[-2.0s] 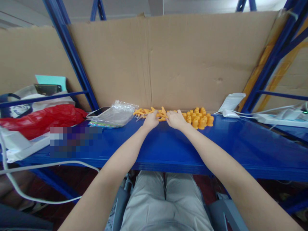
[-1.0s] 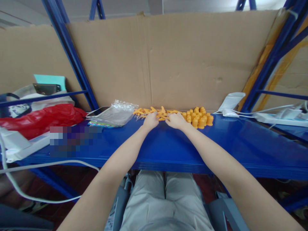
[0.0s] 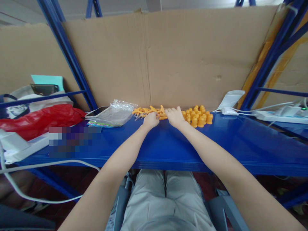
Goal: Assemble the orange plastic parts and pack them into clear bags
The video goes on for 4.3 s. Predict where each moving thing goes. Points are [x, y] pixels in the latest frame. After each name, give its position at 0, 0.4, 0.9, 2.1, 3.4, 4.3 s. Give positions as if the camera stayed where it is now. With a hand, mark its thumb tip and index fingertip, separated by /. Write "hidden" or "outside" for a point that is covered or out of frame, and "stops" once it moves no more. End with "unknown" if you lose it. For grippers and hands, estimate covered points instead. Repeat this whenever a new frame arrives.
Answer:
left hand: [158, 117]/[158, 117] [158, 116]/[158, 115] [158, 107]/[157, 110] [149, 107]/[150, 110] [147, 107]/[147, 109] [152, 111]/[150, 109]
right hand: [170, 113]/[165, 111] [170, 113]/[165, 111] [169, 113]/[165, 111] [173, 115]/[172, 116] [156, 125]/[151, 124] [165, 121]/[164, 115]

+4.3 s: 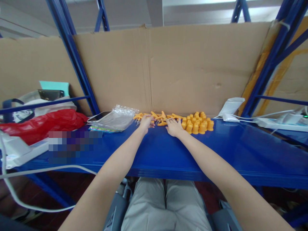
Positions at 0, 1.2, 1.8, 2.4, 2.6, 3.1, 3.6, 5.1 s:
left hand: [153, 117]/[152, 114] [154, 118]/[154, 116] [154, 119]/[156, 117] [149, 119]/[148, 116] [140, 115]/[134, 109] [116, 121]/[105, 117] [132, 114]/[125, 106] [156, 126]/[160, 125]

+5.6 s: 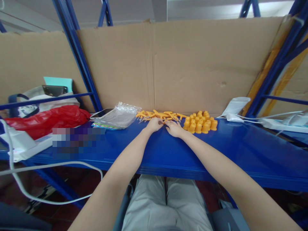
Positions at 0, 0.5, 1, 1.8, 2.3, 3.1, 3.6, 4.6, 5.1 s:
orange bell-shaped plastic cap: [186, 126] [186, 126] [186, 126] [186, 126] [186, 126] [186, 126] [186, 126] [174, 125] [172, 126]
left hand: [161, 125]/[163, 124] [164, 122]/[165, 123] [164, 121]/[166, 121] [165, 121]/[167, 119] [161, 123]/[164, 122] [165, 123]/[164, 124] stops
right hand: [166, 127]/[163, 122] [165, 127]/[162, 123] [164, 124]/[161, 120] [165, 122]/[160, 117] [167, 117]/[166, 119] [179, 111]/[177, 111] [181, 120]/[181, 121] [175, 123]/[173, 120] [171, 126]/[174, 126]

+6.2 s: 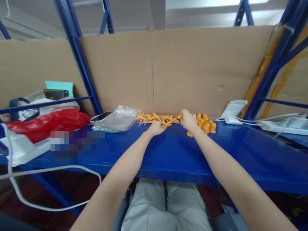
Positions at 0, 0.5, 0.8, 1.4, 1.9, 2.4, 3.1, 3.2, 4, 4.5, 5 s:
left hand: [166, 127]/[165, 129] [165, 127]/[165, 129] [165, 127]/[166, 128] [163, 126]/[166, 126] [162, 126]/[163, 125] [160, 125]/[160, 125] [156, 124]/[158, 122] [156, 124]/[158, 121] [156, 124]/[156, 117] stops
right hand: [185, 117]/[180, 114] [177, 121]/[172, 119] [176, 121]/[171, 119] [175, 122]/[171, 120] [173, 126]/[169, 120] [173, 124]/[170, 119] [170, 118]/[170, 122] [170, 117]/[171, 123] [171, 116]/[172, 125] [169, 123]/[169, 124] [169, 121]/[168, 125]

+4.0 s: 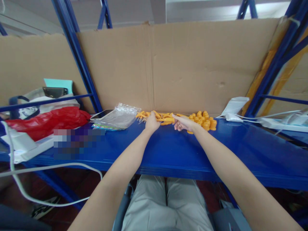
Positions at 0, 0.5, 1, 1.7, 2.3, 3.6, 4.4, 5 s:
right hand: [171, 114]/[173, 122] [169, 121]/[169, 122] [169, 119]/[169, 122] [169, 119]/[169, 121] [169, 115]/[171, 120] [173, 118]/[172, 124] [173, 117]/[172, 122] [165, 124]/[168, 128]

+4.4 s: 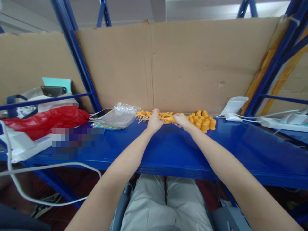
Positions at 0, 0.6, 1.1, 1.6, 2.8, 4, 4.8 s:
left hand: [161, 120]/[160, 112] [161, 122]/[161, 115] [163, 123]/[163, 115] [163, 127]/[165, 120] [165, 123]/[168, 121] [164, 122]/[168, 122] [163, 123]/[164, 116]
right hand: [173, 116]/[171, 121] [164, 123]/[168, 127] [170, 124]/[170, 125] [177, 125]/[178, 121] [173, 120]/[173, 120] [171, 121]/[168, 121] [178, 111]/[173, 110]

